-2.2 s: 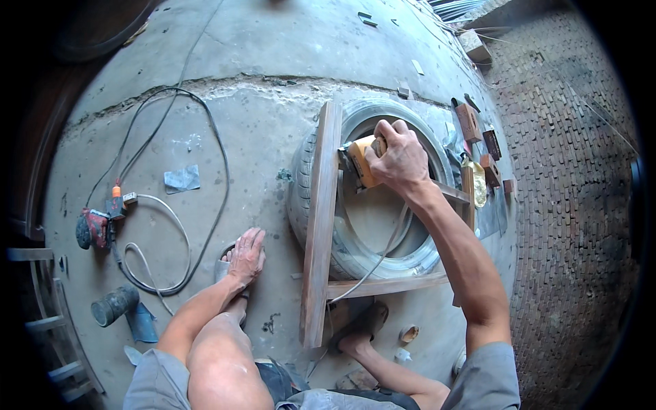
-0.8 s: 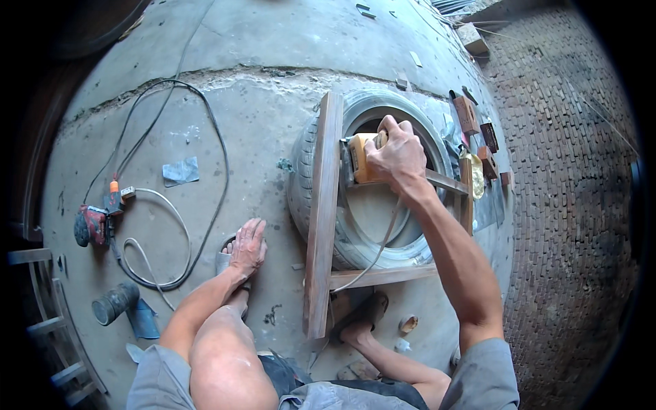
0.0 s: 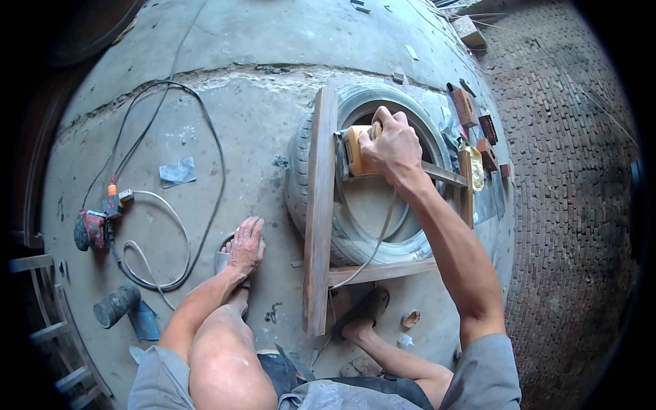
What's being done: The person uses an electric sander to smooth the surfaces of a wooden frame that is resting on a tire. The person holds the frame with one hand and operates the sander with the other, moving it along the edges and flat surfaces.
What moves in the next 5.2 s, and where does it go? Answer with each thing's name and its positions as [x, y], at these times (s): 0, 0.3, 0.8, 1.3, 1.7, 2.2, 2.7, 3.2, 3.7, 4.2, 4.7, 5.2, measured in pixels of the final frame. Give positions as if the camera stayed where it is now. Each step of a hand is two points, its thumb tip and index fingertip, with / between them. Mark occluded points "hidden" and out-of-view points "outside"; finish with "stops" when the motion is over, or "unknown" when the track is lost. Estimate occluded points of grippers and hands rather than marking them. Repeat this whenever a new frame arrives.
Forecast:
yellow electric sander: [359, 151] [355, 152] [358, 153] [370, 151] [357, 143] [412, 158] [370, 152] [431, 167] [388, 153] [400, 154] [375, 149] [376, 149]
left hand: [261, 243]/[261, 220] [259, 242]/[261, 219] [259, 243]/[260, 220] [258, 242]/[258, 219] [254, 242]/[256, 219] [300, 180]/[284, 148] [309, 177]/[285, 146] [311, 180]/[286, 149] [312, 180]/[289, 147] stops
right hand: [364, 134]/[376, 120] [363, 136]/[375, 122] [363, 139]/[375, 126] [378, 135]/[390, 125] [363, 122]/[378, 114] [419, 141]/[430, 134] [370, 132]/[388, 117] [440, 152]/[449, 142] [395, 133]/[407, 122] [407, 136]/[419, 125] [382, 125]/[395, 115] [383, 125]/[397, 115]

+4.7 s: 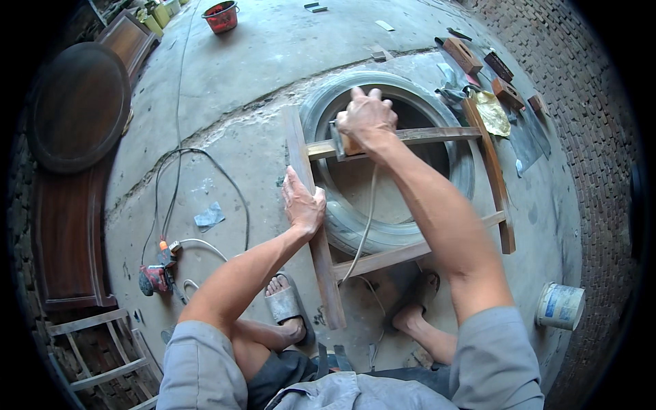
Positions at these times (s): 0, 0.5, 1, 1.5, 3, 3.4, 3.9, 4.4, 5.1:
yellow electric sander: [352, 139] [351, 139] [356, 139] [348, 141] [424, 130] [370, 141] [447, 128] [371, 133] [360, 136]
right hand: [345, 115]/[357, 99] [345, 115]/[358, 99] [352, 117]/[364, 99] [344, 117]/[356, 100] [422, 113]/[433, 100] [367, 119]/[376, 101] [443, 108]/[453, 97] [371, 111]/[379, 96] [357, 117]/[366, 97]

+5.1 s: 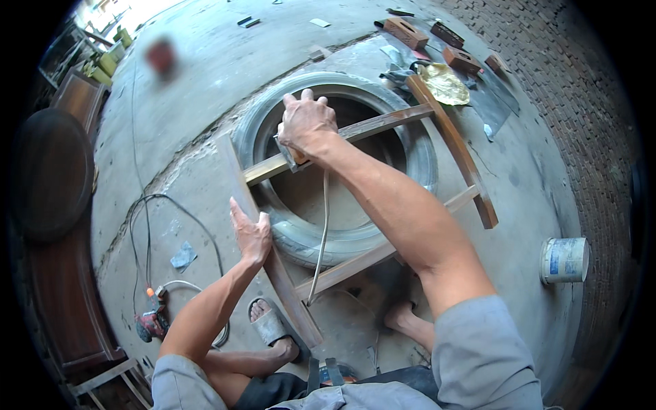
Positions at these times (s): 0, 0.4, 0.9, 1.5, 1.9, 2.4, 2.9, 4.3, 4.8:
yellow electric sander: [295, 149] [392, 112] [356, 125] [354, 125] [354, 125] [337, 134] [372, 119] [340, 128] [373, 118]
left hand: [261, 214]/[229, 199] [262, 216]/[231, 199] [258, 215]/[227, 199] [259, 215]/[228, 199] [259, 215]/[228, 200] [258, 215]/[226, 200] [258, 216]/[226, 201] [259, 213]/[237, 198] [239, 147]/[229, 148]
right hand: [287, 130]/[293, 106] [386, 93]/[396, 79] [352, 106]/[358, 87] [350, 106]/[357, 87] [349, 107]/[359, 89] [333, 111]/[339, 93] [364, 100]/[375, 85] [331, 108]/[339, 92] [364, 98]/[376, 81]

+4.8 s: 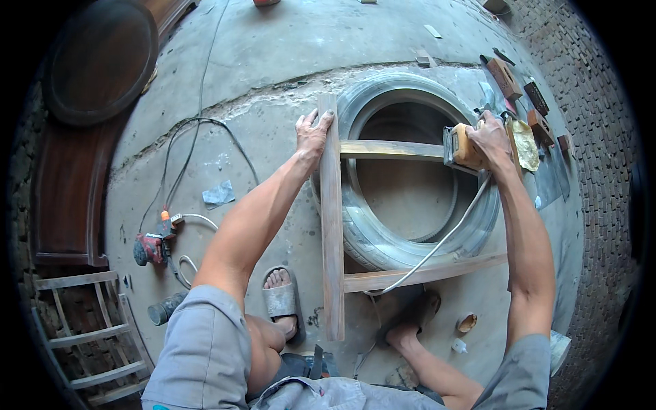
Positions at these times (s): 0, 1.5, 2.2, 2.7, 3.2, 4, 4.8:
yellow electric sander: [465, 147] [400, 143] [303, 136] [296, 134] [296, 136] [296, 120] [302, 129]
left hand: [332, 112]/[317, 108] [411, 138]/[407, 110] [310, 120]/[295, 96] [304, 122]/[291, 97] [303, 122]/[287, 99] [308, 107]/[291, 86] [310, 115]/[297, 92]
right hand: [468, 126]/[481, 115] [447, 246]/[453, 229] [465, 228]/[465, 227] stops

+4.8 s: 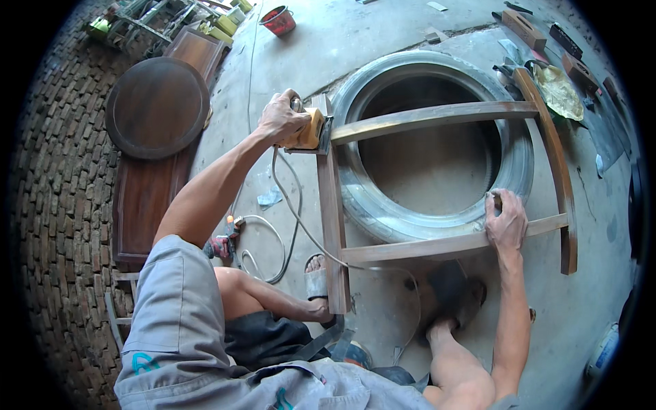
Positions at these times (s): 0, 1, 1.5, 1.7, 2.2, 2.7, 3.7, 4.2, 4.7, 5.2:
yellow electric sander: [305, 129] [379, 123] [431, 116] [400, 118] [416, 115] [473, 109] [527, 106] [523, 105] [522, 106] [502, 106]
left hand: [305, 117]/[295, 102] [377, 115]/[379, 95] [434, 113]/[440, 92] [396, 112]/[406, 92] [411, 113]/[421, 94] [473, 105]/[484, 89] [538, 100]/[543, 87] [534, 102]/[539, 86] [530, 101]/[537, 87] [508, 102]/[515, 88]
right hand: [491, 198]/[496, 194] [486, 198]/[492, 197] [491, 204]/[494, 208] [491, 204]/[494, 209] [488, 207]/[491, 213] [484, 208]/[488, 216] [482, 204]/[491, 204] [471, 215]/[484, 206] [477, 208]/[491, 202] [477, 209]/[492, 201]

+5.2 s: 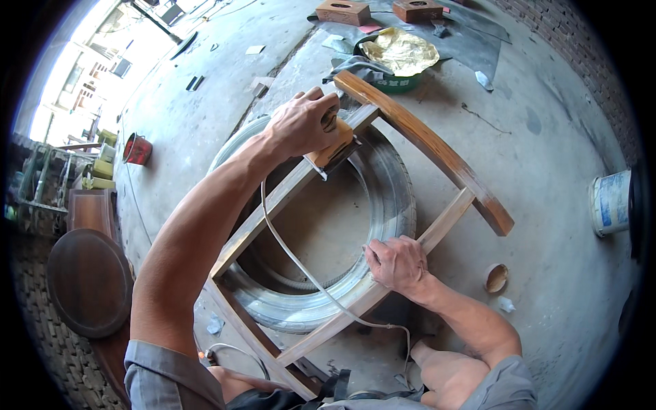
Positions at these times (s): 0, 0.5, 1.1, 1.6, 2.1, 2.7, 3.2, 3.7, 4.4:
yellow electric sander: [330, 141] [360, 113] [339, 129] [317, 159] [317, 161] [310, 166] [290, 184] [333, 145] [265, 206]
left hand: [334, 132]/[333, 109] [367, 98]/[366, 77] [342, 118]/[342, 95] [317, 150]/[317, 126] [316, 150]/[315, 128] [310, 158]/[309, 133] [286, 180]/[286, 156] [337, 133]/[336, 108] [260, 202]/[260, 180]
right hand: [368, 251]/[374, 242] [365, 251]/[375, 254] [367, 250]/[375, 251] [369, 251]/[376, 246] [370, 251]/[378, 254] stops

